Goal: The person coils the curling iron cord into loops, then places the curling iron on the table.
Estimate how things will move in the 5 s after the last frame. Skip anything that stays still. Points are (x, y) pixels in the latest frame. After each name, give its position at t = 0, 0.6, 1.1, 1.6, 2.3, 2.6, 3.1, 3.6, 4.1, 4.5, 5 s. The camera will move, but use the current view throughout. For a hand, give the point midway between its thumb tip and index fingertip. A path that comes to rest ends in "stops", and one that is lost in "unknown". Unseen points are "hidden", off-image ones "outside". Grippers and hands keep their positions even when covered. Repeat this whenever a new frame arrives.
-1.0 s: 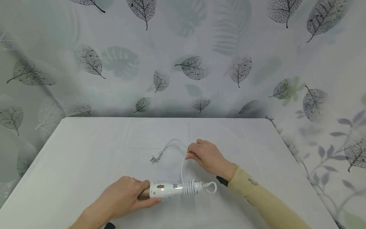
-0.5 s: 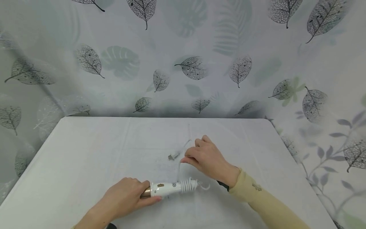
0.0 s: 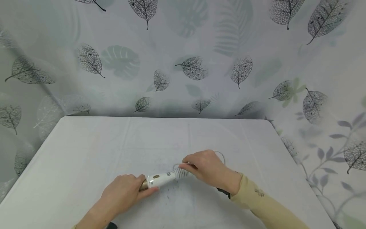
white and gold curling iron with cord: (164, 178) (158, 167) (156, 161) (159, 163) (167, 173) (167, 173) (169, 180) (176, 187) (172, 183) (170, 177) (166, 173)
left hand: (150, 192) (144, 181) (141, 177) (143, 180) (150, 188) (150, 188) (151, 192) (158, 197) (156, 195) (155, 189) (151, 185)
right hand: (184, 169) (182, 181) (187, 185) (187, 181) (195, 168) (195, 164) (196, 156) (193, 156) (193, 166) (188, 179) (189, 198)

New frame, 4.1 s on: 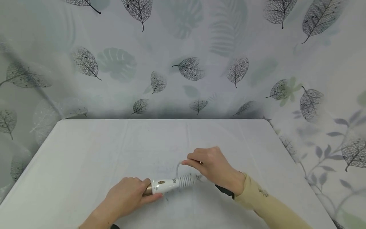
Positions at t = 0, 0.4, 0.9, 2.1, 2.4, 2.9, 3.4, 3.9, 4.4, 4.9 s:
white and gold curling iron with cord: (170, 184) (168, 178) (164, 174) (159, 166) (163, 171) (169, 180) (169, 188) (168, 187) (163, 176) (160, 174)
left hand: (154, 196) (153, 191) (149, 186) (144, 181) (147, 186) (151, 193) (150, 199) (150, 197) (147, 189) (144, 188)
right hand: (190, 167) (185, 180) (187, 199) (192, 189) (192, 178) (191, 166) (188, 159) (187, 162) (183, 184) (180, 196)

